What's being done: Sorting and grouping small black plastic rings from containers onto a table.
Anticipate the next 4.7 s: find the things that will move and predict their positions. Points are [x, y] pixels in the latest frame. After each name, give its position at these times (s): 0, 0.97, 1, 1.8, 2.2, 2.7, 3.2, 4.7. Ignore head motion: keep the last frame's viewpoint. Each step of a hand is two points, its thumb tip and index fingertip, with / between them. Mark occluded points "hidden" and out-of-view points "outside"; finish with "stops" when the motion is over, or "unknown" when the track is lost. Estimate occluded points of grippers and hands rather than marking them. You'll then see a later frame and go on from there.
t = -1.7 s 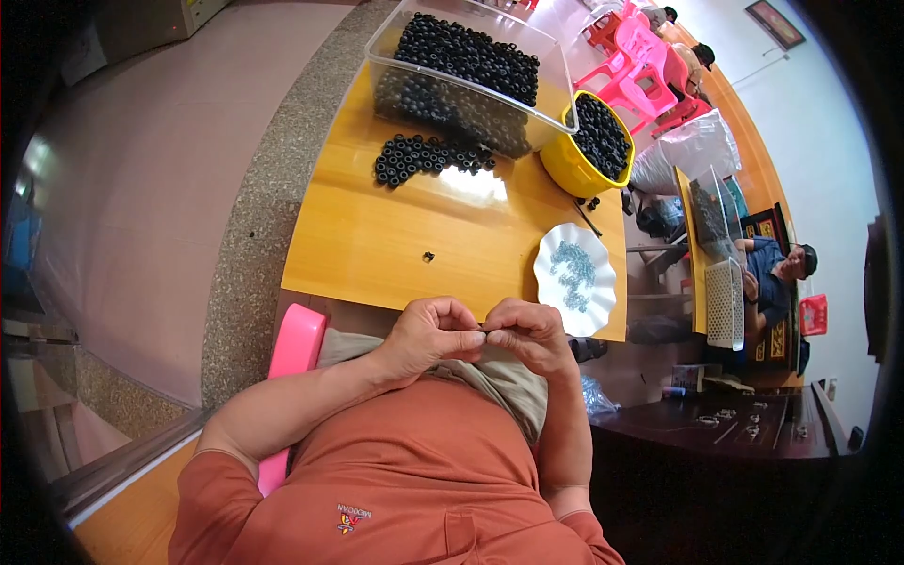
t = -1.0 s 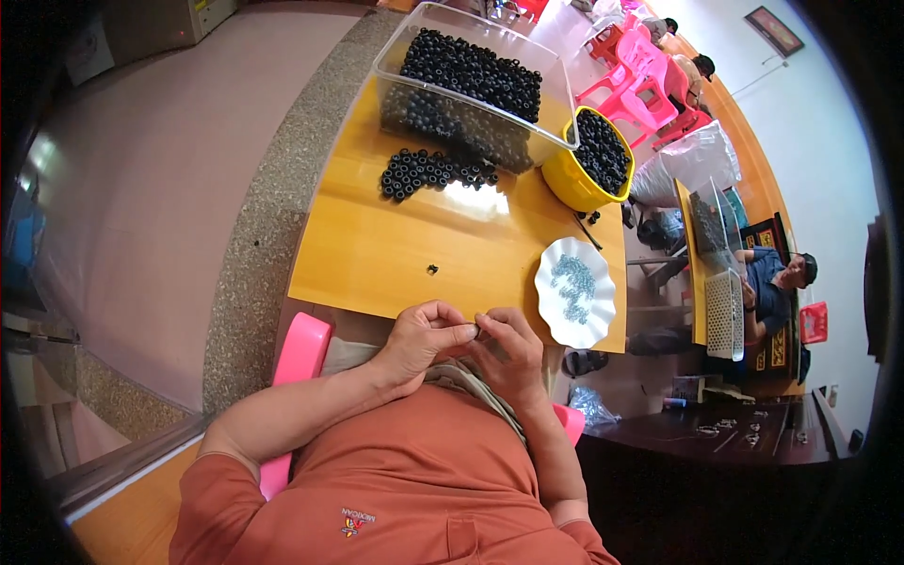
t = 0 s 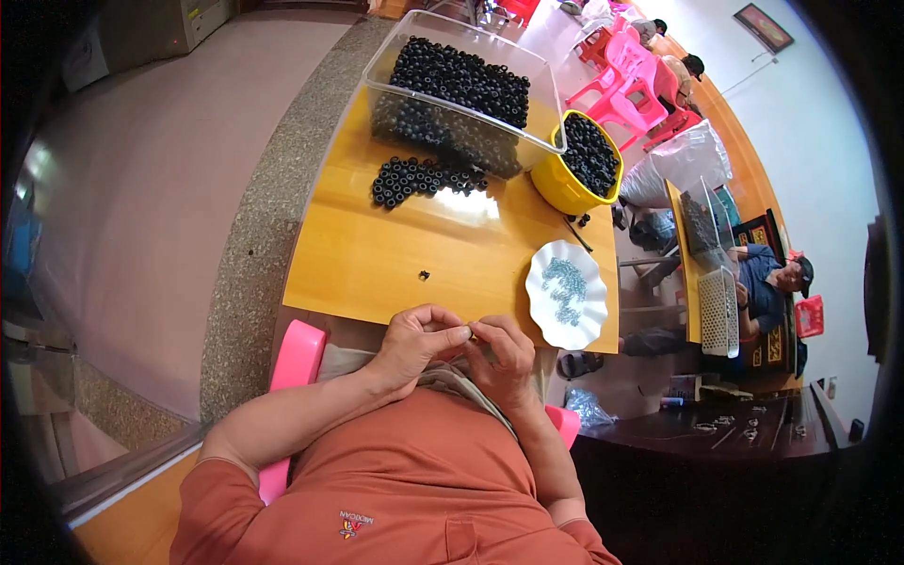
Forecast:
small black plastic ring: hidden hidden hidden hidden [435, 198] [463, 264] [476, 337] [479, 340]
left hand: [460, 329]/[458, 324] [466, 335]/[466, 335] [466, 334]/[466, 335] [475, 350]/[473, 350] [476, 348]/[474, 348] [461, 322]/[466, 324] [465, 331]/[471, 329] [467, 336]/[473, 332]
right hand: [465, 339]/[475, 323] [602, 198]/[615, 186] [603, 191]/[615, 180] [448, 227]/[449, 211] [438, 207]/[440, 196] [464, 274]/[464, 261] [464, 350]/[474, 329] [474, 350]/[480, 336]

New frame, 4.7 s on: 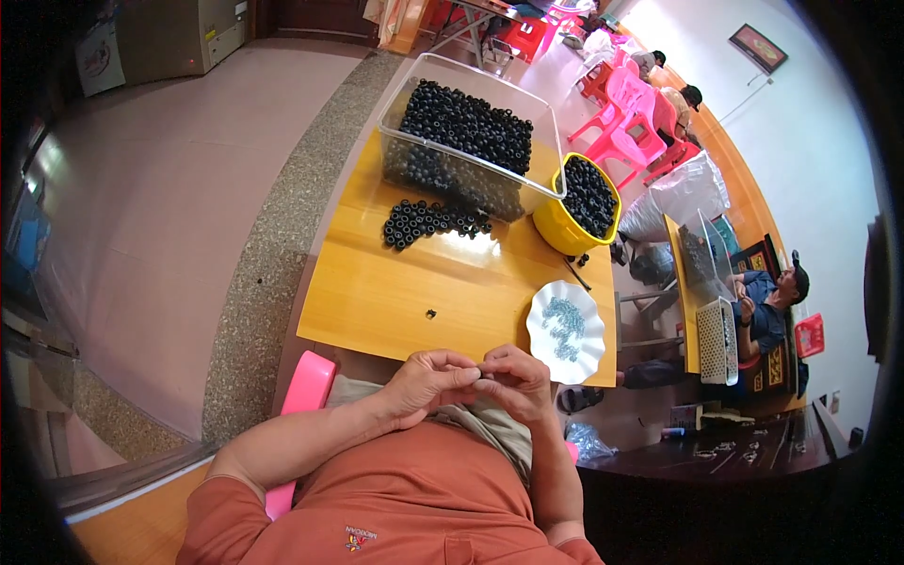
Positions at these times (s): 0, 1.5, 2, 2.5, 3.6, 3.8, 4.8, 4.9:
tiny translucent blue bead: hidden hidden hidden hidden [545, 337] [497, 366] [481, 377] hidden
right hand: [477, 384]/[483, 370] [543, 358]/[547, 346] [549, 334]/[547, 328] [550, 326]/[549, 325] [547, 338]/[547, 339] [504, 365]/[502, 370] [487, 374]/[484, 376] [486, 377]/[483, 378]

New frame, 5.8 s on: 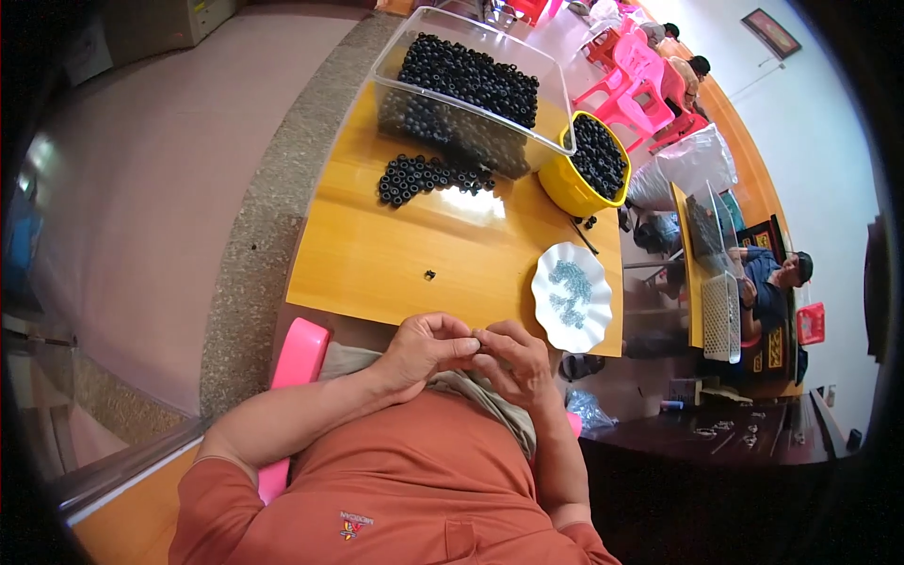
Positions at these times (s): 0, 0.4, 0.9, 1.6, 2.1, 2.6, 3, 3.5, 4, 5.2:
small black plastic ring: [476, 339] [490, 355] [488, 350] [479, 334] [476, 333] [477, 338] [480, 345] [478, 334] [474, 333] [497, 314]
small black plastic insert: [429, 275] [429, 275] [455, 278] [486, 310] [487, 328] [484, 335] [485, 344] [482, 335] hidden hidden
right hand: [480, 352]/[481, 338] [449, 285]/[451, 272] [458, 285]/[461, 275] [488, 314]/[486, 303] [492, 330]/[488, 320] [488, 338]/[487, 330] [487, 348]/[485, 342] [474, 350]/[478, 325] [474, 343]/[479, 322] [494, 323]/[504, 304]

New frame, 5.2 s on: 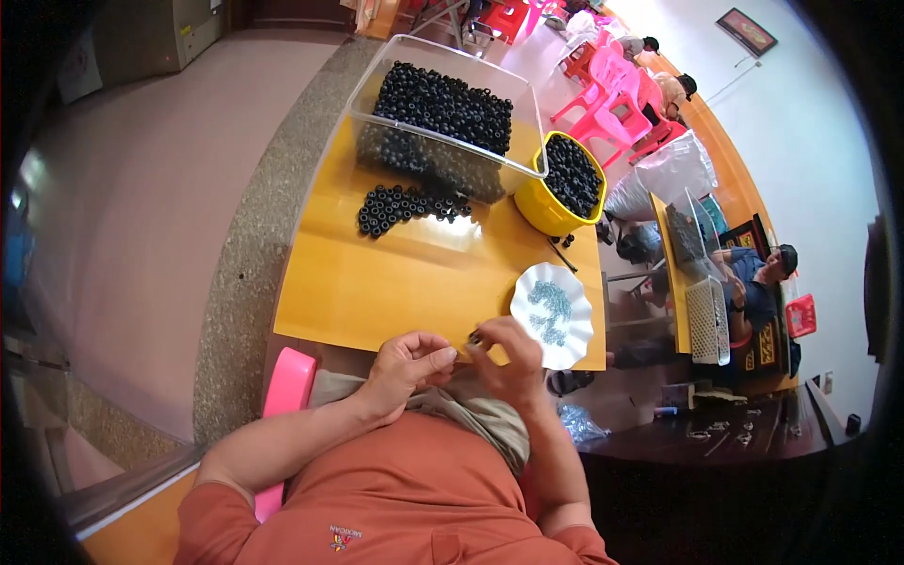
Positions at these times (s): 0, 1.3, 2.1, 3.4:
left hand: [447, 354]/[446, 349] [491, 548]/[504, 537] [569, 562]/outside [459, 323]/[469, 316]
right hand: [473, 346]/[481, 327] [599, 226]/[599, 224] [577, 242]/[576, 235] [443, 231]/[453, 209]

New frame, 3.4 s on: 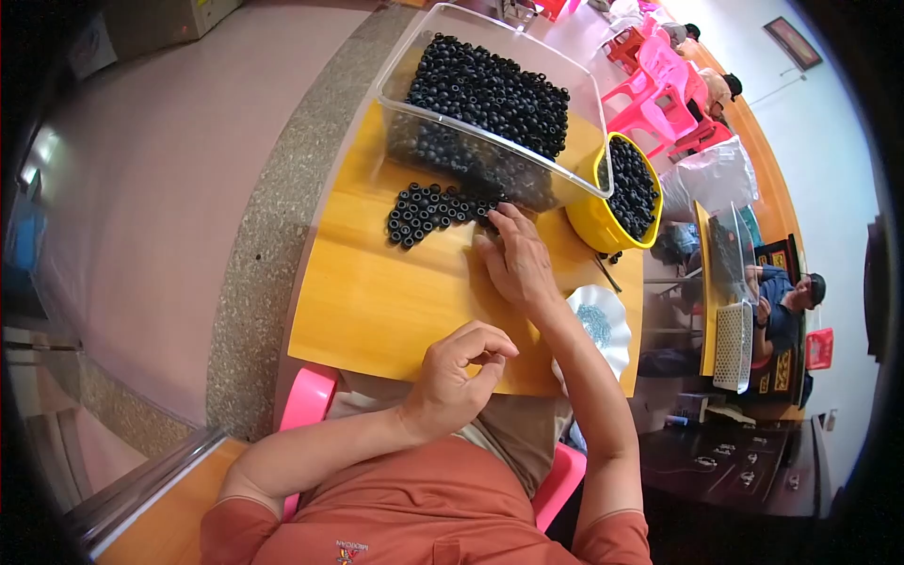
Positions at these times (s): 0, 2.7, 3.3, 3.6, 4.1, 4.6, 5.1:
bunch of black plastic rings: [439, 212] [423, 207] [420, 208] [418, 210] [414, 215] [423, 218] [460, 224]
left hand: [499, 359]/[511, 354] [490, 345]/[495, 338] [487, 344]/[493, 335] [486, 343]/[492, 335] [485, 344]/[493, 336] [464, 312]/[466, 296] [457, 242]/[425, 176]
right hand: [486, 238]/[499, 212] [443, 232]/[451, 202] [432, 236]/[439, 203] [425, 232]/[431, 200] [428, 232]/[435, 206] [445, 236]/[451, 208] [482, 277]/[503, 199]

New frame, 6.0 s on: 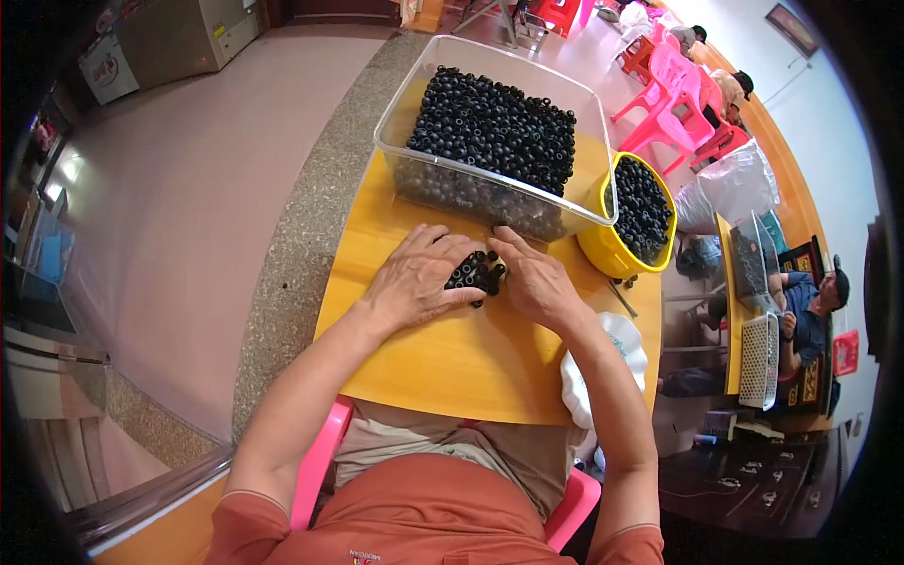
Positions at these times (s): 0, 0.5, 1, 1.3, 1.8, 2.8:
bunch of black plastic rings: [476, 275] [475, 277] [476, 280] [477, 281] [452, 282] [452, 282]
small black plastic ring: hidden hidden hidden [505, 268] [571, 161] hidden
left hand: [480, 298]/[473, 242] [477, 298]/[471, 244] [477, 301]/[471, 245] [478, 308]/[470, 251] [551, 420]/[553, 387] [562, 443]/[564, 416]
right hand: [517, 272]/[498, 241] [516, 264]/[497, 245] [512, 271]/[493, 254] [521, 270]/[509, 259] [589, 169]/[576, 163] [541, 187]/[539, 183]

